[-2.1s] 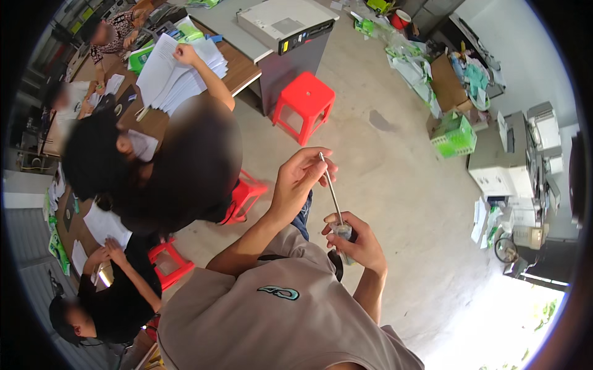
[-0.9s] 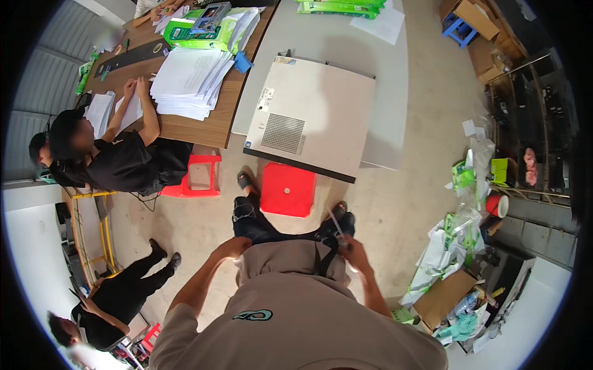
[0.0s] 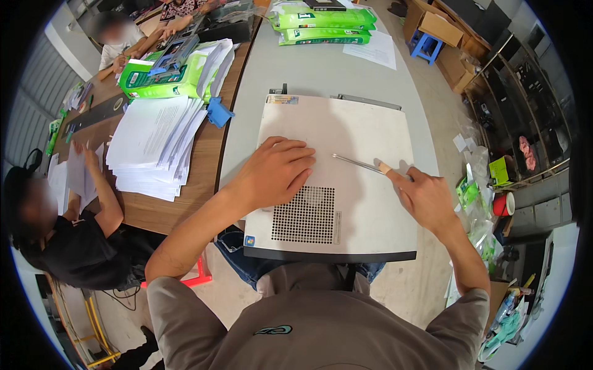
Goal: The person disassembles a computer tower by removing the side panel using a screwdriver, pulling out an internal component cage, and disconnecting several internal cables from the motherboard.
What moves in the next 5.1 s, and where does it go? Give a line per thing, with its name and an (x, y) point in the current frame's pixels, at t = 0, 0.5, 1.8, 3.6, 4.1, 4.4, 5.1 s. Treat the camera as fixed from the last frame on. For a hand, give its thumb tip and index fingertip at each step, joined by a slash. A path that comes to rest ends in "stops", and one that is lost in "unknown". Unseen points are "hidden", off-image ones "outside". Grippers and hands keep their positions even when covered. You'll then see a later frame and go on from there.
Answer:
long screwdriver with plastic-wrapped handle: (378, 169) (395, 155) (427, 206) (376, 126) (410, 144) (415, 147) (417, 149)
beige computer cover with black front: (334, 176) (334, 176) (336, 158) (334, 141) stops
desktop computer chassis: (334, 178) (334, 178) (334, 159) (334, 146) stops
left hand: (305, 172)/(311, 162) (303, 172)/(312, 155) (289, 229)/(251, 184) (278, 161)/(264, 138) (276, 155)/(269, 135) (277, 158)/(269, 136) (268, 143)/(262, 123)
right hand: (403, 185)/(387, 162) (413, 181)/(399, 158) (400, 222)/(412, 200) (396, 149)/(384, 130) (401, 160)/(408, 169) (402, 159)/(410, 161) (406, 156)/(410, 154)

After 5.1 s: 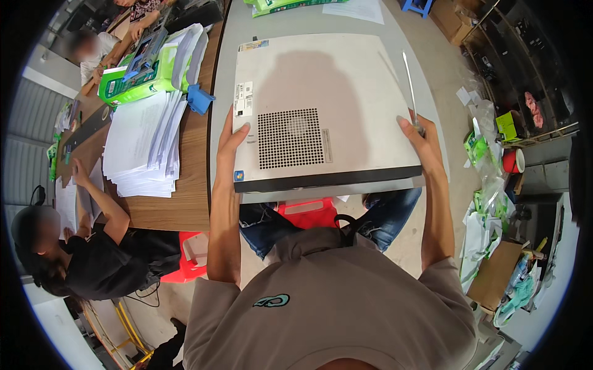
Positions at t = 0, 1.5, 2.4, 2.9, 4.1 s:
long screwdriver with plastic-wrapped handle: (414, 109) (402, 100) (399, 178) (404, 208) (404, 177)
beige computer cover with black front: (322, 111) (328, 111) (324, 122) (315, 116) (313, 122)
desktop computer chassis: (322, 116) (327, 118) (323, 130) (313, 125) (314, 129)
left hand: (247, 125)/(241, 104) (225, 116)/(235, 104) (220, 161)/(229, 145) (226, 162)/(232, 148) (243, 168)/(240, 160)
right hand: (402, 118)/(407, 115) (400, 106)/(395, 120) (398, 167)/(394, 145) (399, 192)/(409, 168) (388, 171)/(412, 148)

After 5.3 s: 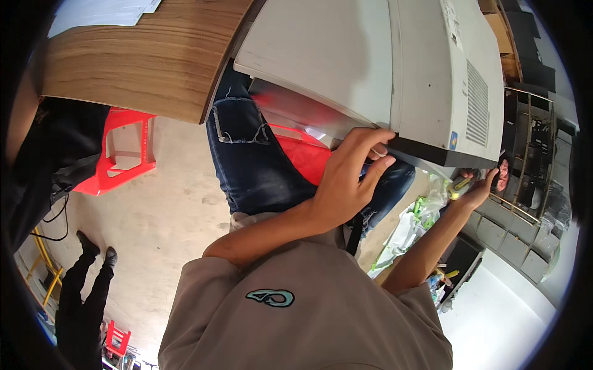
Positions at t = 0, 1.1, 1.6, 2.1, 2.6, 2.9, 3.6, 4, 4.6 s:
long screwdriver with plastic-wrapped handle: (466, 182) (472, 183) (503, 161) (487, 170) (471, 179) (469, 175) (459, 125) (464, 111) (469, 108)
beige computer cover with black front: (459, 83) (457, 89) (466, 83) (470, 95) (454, 85) (471, 89) (478, 83) (484, 84) (487, 96)
desktop computer chassis: (445, 83) (441, 89) (451, 88) (456, 100) (433, 84) (427, 77) (403, 30) stops
left hand: (391, 162)/(389, 137) (415, 168)/(413, 150) (412, 179)/(399, 144) (404, 160)/(398, 139) (423, 182)/(406, 150) (438, 154)/(400, 129) (472, 75)/(482, 60) (459, 131)/(484, 134) (461, 125)/(475, 129)
right hand: (498, 170)/(487, 157) (494, 171)/(484, 162) (500, 169)/(490, 155) (498, 169)/(489, 153) (493, 169)/(481, 164) (490, 167)/(483, 168) (472, 131)/(476, 116) (474, 144)/(486, 129) (466, 162)/(491, 155)

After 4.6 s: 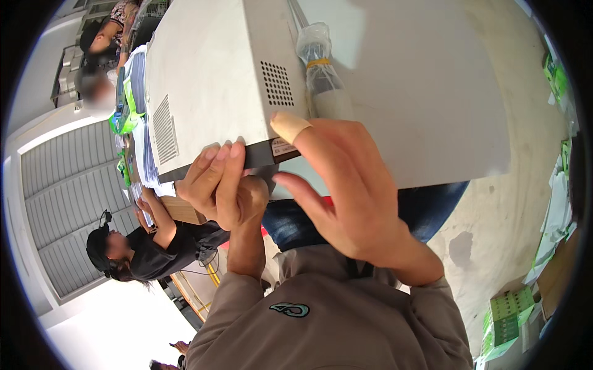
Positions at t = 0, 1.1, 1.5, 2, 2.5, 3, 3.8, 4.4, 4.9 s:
beige computer cover with black front: (213, 83) (220, 86) (215, 93) (217, 98) (198, 67) (197, 66) (170, 85) (125, 198) (107, 217)
left hand: (230, 158)/(235, 142) (234, 169)/(224, 162) (240, 162)/(225, 159) (240, 159)/(228, 151) (166, 45)/(167, 31) (183, 3)/(182, 7) (114, 40)/(111, 41) (57, 116)/(60, 98) (39, 140)/(47, 129)
right hand: (288, 175)/(281, 129) (281, 159)/(280, 108) (291, 157)/(277, 96) (293, 152)/(295, 83) outside outside (152, 85)/outside (259, 88)/(274, 85) (228, 98)/(233, 143)

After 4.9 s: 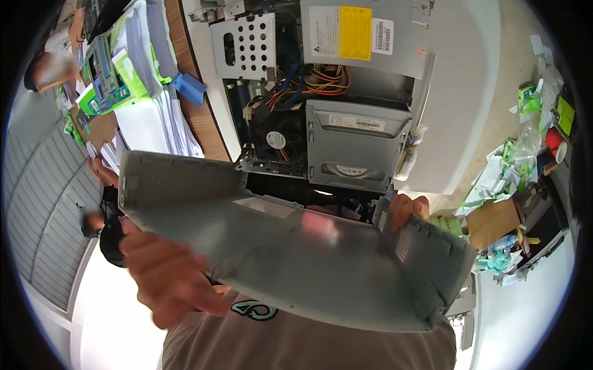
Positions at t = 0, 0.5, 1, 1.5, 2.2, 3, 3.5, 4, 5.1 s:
beige computer cover with black front: (296, 254) (295, 242) (291, 106) hidden hidden (536, 116) (533, 59) (529, 53) outside
left hand: (212, 289)/(184, 264) (209, 174)/(221, 161) (75, 125)/(134, 68) unknown
right hand: (411, 213)/(402, 217) (412, 224)/(398, 205) unknown

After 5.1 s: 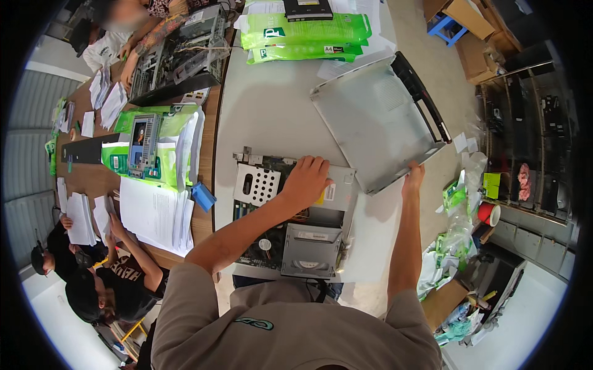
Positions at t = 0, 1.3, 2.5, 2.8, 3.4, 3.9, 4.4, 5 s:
beige computer cover with black front: (380, 122) (357, 123) stops
desktop computer chassis: (292, 217) (274, 232) stops
left hand: (330, 183)/(326, 165) (298, 261)/(305, 243) (201, 219)/(205, 211) (199, 222)/(200, 212) (212, 220)/(213, 213) (209, 216)/(210, 209) (211, 217)/(213, 210) (237, 221)/(232, 211)
right hand: (411, 162)/(414, 159) (367, 257)/(371, 239) (392, 210)/(401, 195) (390, 208)/(397, 195) (400, 194)/(407, 183) (392, 192)/(400, 181) stops

